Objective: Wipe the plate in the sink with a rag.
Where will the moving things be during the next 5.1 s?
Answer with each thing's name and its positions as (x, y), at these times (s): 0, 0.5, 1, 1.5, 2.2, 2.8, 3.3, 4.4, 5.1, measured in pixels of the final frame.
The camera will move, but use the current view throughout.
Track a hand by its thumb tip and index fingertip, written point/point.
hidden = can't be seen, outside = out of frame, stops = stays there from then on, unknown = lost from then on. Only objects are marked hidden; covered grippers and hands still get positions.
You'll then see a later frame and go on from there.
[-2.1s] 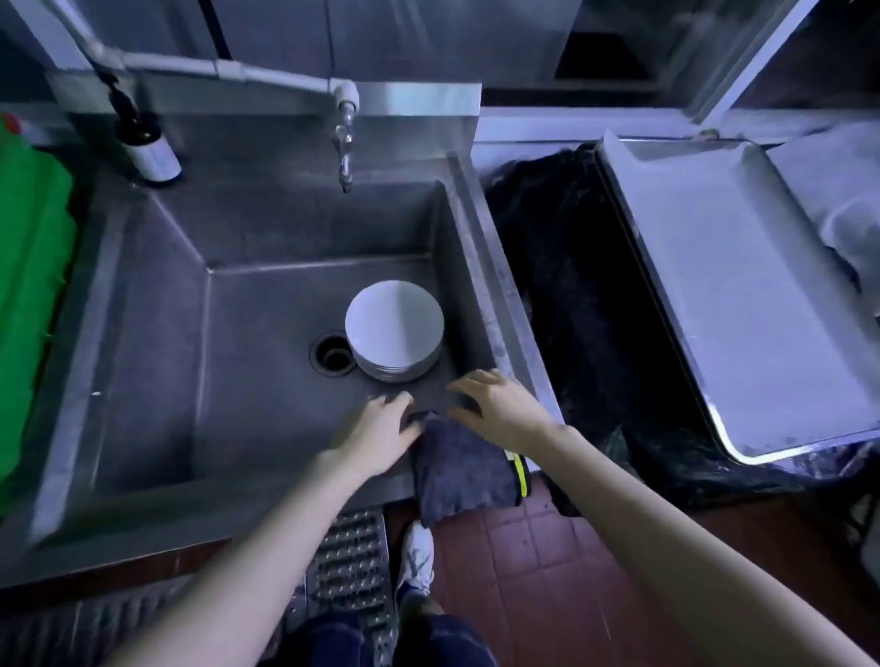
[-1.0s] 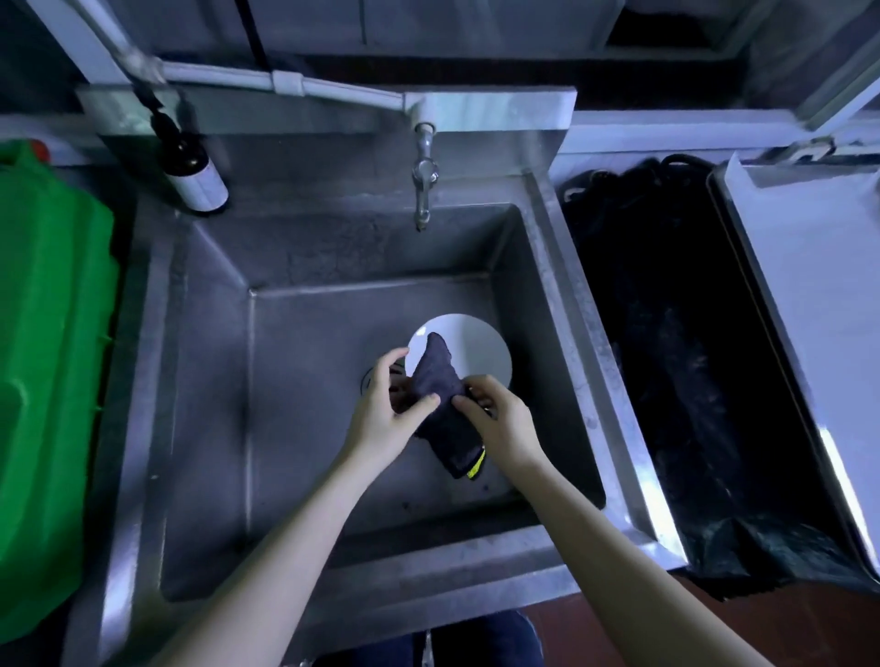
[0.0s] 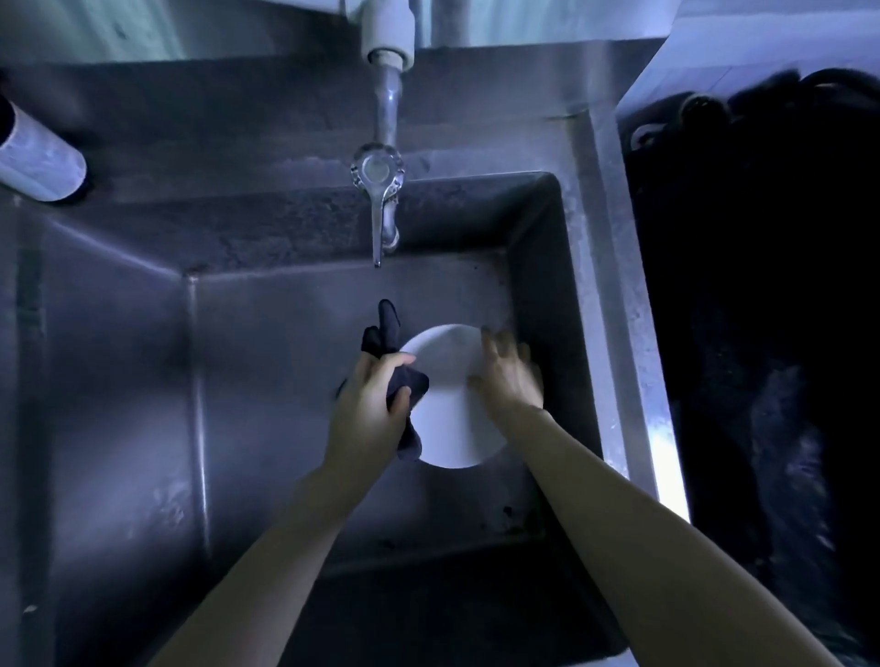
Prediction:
dark gray and yellow rag: (399, 382) (401, 379) (380, 405) (277, 480) outside outside hidden hidden hidden
round white plate: (455, 395) (454, 396) (452, 406) (369, 443) outside outside outside outside hidden
left hand: (391, 392)/(408, 371) (398, 392)/(418, 372) (371, 413)/(389, 369) (370, 507)/(371, 426) (181, 623)/(165, 479) outside/(152, 528) outside/(92, 487) outside/(221, 536) (15, 624)/outside
right hand: (475, 376)/(487, 329) (472, 380)/(493, 339) (475, 358)/(478, 350) (425, 419)/(421, 429) (248, 554)/(194, 664) (436, 642)/(427, 622) (463, 592)/(395, 659) outside unknown

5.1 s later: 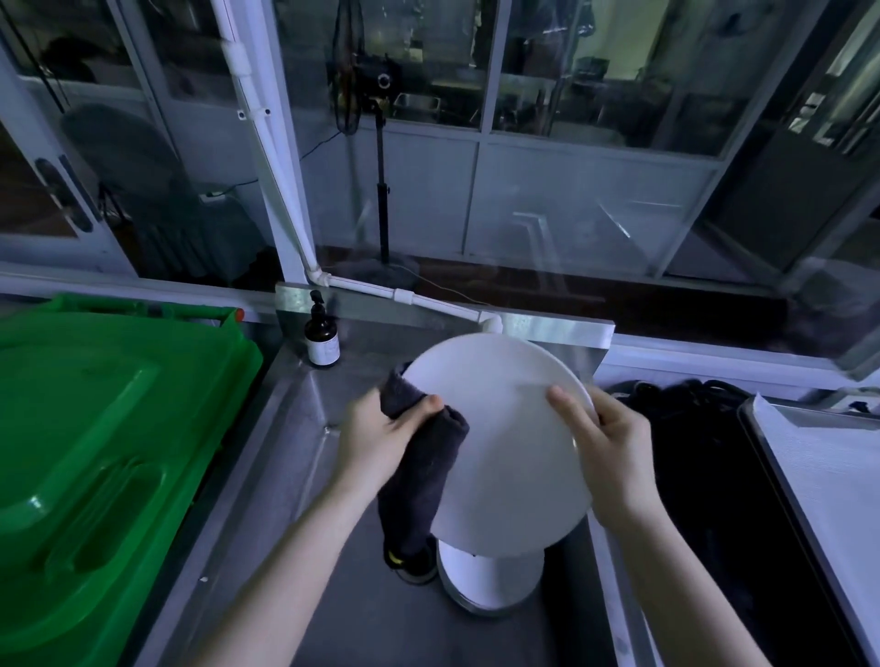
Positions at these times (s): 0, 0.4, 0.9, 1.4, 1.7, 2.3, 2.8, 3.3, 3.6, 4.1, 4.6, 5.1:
dark gray and yellow rag: (417, 468) (425, 475) (432, 482) (423, 471) (420, 473) (425, 488) (431, 485) (425, 458) (436, 463) (442, 478) (430, 461) (442, 469)
round white plate: (495, 444) (503, 494) (506, 510) (480, 431) (492, 496) (506, 488) (514, 500) (495, 415) (514, 465) (523, 495) (491, 422) (490, 424)
left hand: (434, 401)/(417, 402) (474, 460)/(461, 398) (478, 457)/(476, 400) (415, 413)/(408, 407) (460, 426)/(457, 382) (454, 442)/(442, 400) (460, 436)/(460, 389) (424, 391)/(409, 381) (461, 406)/(454, 371) (479, 435)/(479, 395) (422, 396)/(409, 394) (423, 406)/(415, 426)
right hand: (552, 388)/(555, 421) (507, 414)/(525, 436) (504, 423)/(537, 446) (535, 413)/(538, 412) (512, 405)/(508, 423) (539, 399)/(540, 431) (537, 401)/(551, 442) (570, 368)/(559, 368) (537, 371)/(546, 407) (525, 398)/(557, 427) (557, 379)/(553, 379) (559, 386)/(540, 408)

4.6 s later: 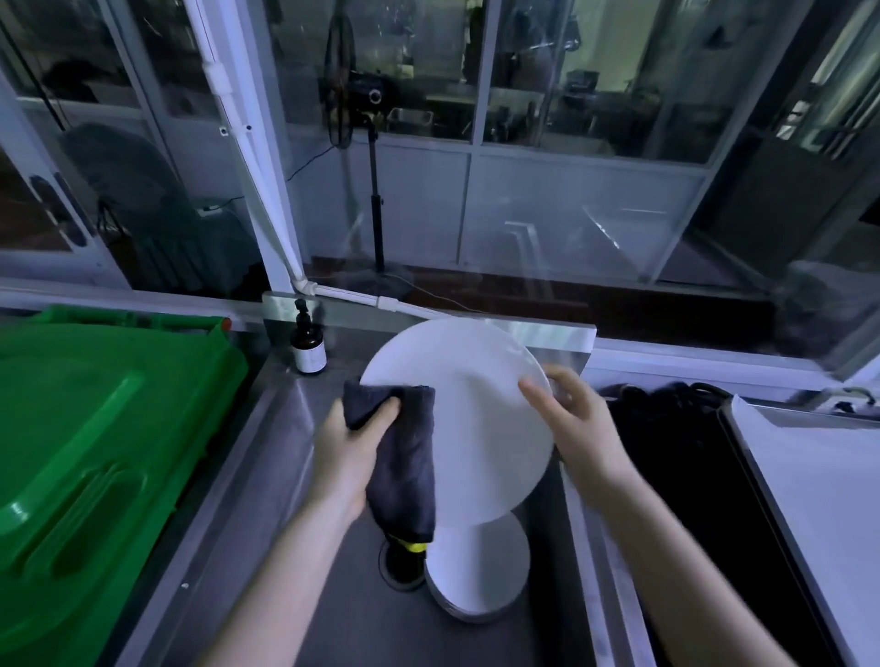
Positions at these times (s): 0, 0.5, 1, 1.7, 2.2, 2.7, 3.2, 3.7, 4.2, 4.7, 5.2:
dark gray and yellow rag: (400, 462) (413, 470) (395, 471) (389, 473) (402, 474) (381, 439) (381, 399) (424, 364) (441, 374) (429, 379) (436, 396)
round white plate: (458, 422) (459, 425) (470, 488) (464, 484) (443, 422) (445, 402) (456, 444) (455, 434) (474, 431) (493, 427) (509, 384)
left hand: (392, 398)/(381, 397) (394, 408)/(388, 428) (435, 428)/(436, 388) (424, 420)/(417, 386) (382, 419)/(381, 423) (371, 380)/(378, 378) (369, 365)/(366, 351) (458, 369)/(462, 321) (478, 402)/(487, 348) (435, 399)/(444, 349) (454, 424)/(446, 368)
right hand: (519, 378)/(517, 379) (524, 386)/(507, 408) (475, 393)/(487, 412) (473, 397)/(468, 402) (503, 406)/(505, 392) (475, 460)/(435, 445) (480, 444)/(467, 437) (476, 426)/(464, 415) (494, 428)/(479, 419) (546, 435)/(529, 416) (567, 386)/(548, 364)

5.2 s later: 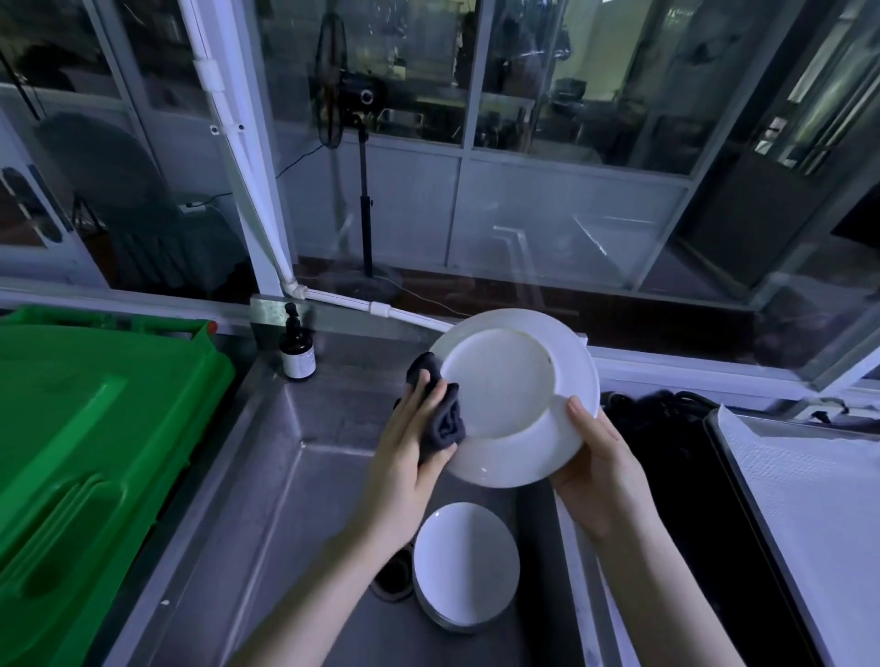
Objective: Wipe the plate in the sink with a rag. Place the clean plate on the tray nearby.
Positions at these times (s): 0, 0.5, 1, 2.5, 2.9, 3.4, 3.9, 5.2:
dark gray and yellow rag: (435, 410) (447, 435) (458, 442) (440, 464) (442, 425) (416, 442) (388, 501) (359, 561)
round white plate: (509, 397) (505, 394) (496, 416) (490, 431) (472, 486) (494, 451) (448, 450) (409, 470)
left hand: (452, 438)/(446, 381) (493, 496)/(508, 426) (501, 467)/(507, 411) (502, 501)/(516, 440) (499, 443)/(525, 400) (439, 448)/(448, 399) (412, 470)/(419, 428) (373, 486)/(371, 429)
right hand: (567, 401)/(548, 378) (556, 391)/(531, 374) (542, 417)/(518, 398) (547, 428)/(519, 411) (511, 466)/(491, 455) (553, 447)/(532, 429) (522, 449)/(506, 427) (467, 537)/(491, 479)

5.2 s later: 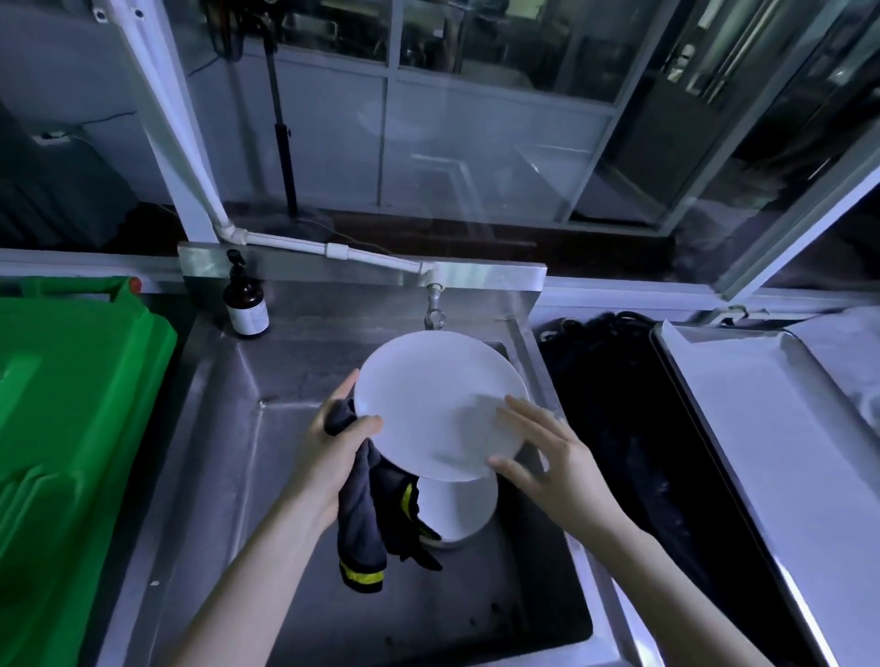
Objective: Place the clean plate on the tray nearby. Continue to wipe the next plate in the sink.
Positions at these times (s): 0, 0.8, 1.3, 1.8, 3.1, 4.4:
dark gray and yellow rag: (378, 502) (718, 478) (760, 491) (752, 503) (473, 465) (385, 487)
round white plate: (440, 406) (835, 435) (852, 463) (830, 471) (799, 467) (799, 467)
left hand: (380, 430)/(367, 374) (738, 431)/(743, 391) (787, 465)/(792, 427) (779, 477)/(769, 434) (445, 469)/(422, 413) (385, 451)/(377, 446)
right hand: (487, 461)/(496, 407) (854, 464)/outside (874, 496)/(879, 486) (845, 509)/(867, 512) (517, 436)/(509, 439) (460, 438)/(458, 430)

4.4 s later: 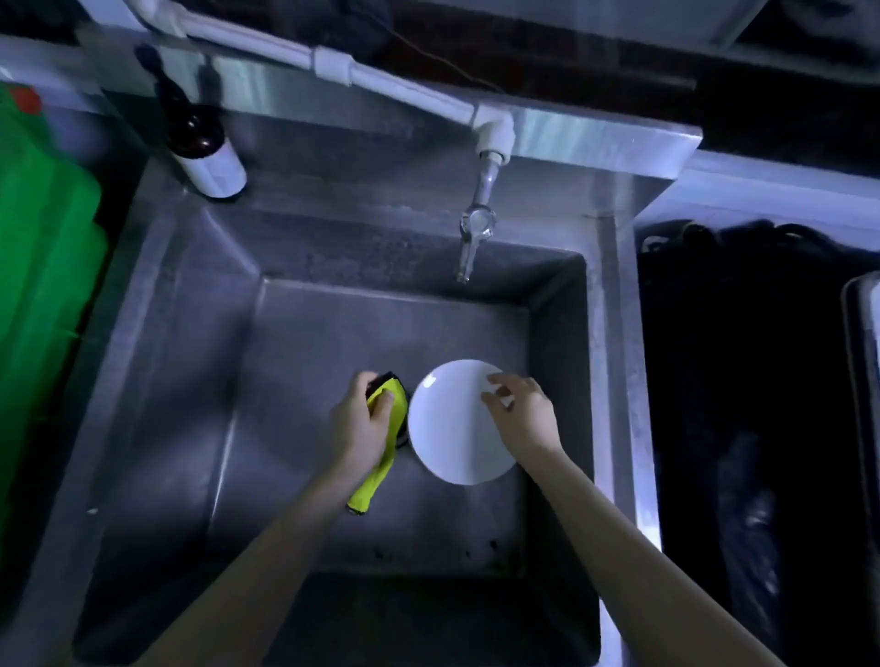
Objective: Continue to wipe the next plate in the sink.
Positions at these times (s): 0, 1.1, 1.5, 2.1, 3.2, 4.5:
dark gray and yellow rag: (378, 437) (408, 434) (387, 440) (353, 428) (566, 640) (600, 573)
round white plate: (465, 421) (465, 421) (447, 418) (464, 417) (686, 525) (690, 562)
left hand: (383, 393)/(377, 381) (408, 428)/(411, 388) (360, 439)/(376, 383) (353, 406)/(355, 392) (672, 533)/(746, 448) (783, 554)/(854, 427)
right hand: (488, 392)/(489, 377) (499, 415)/(513, 385) (488, 395)/(478, 374) (535, 403)/(523, 400) (827, 472)/(740, 479) (830, 474)/(783, 546)

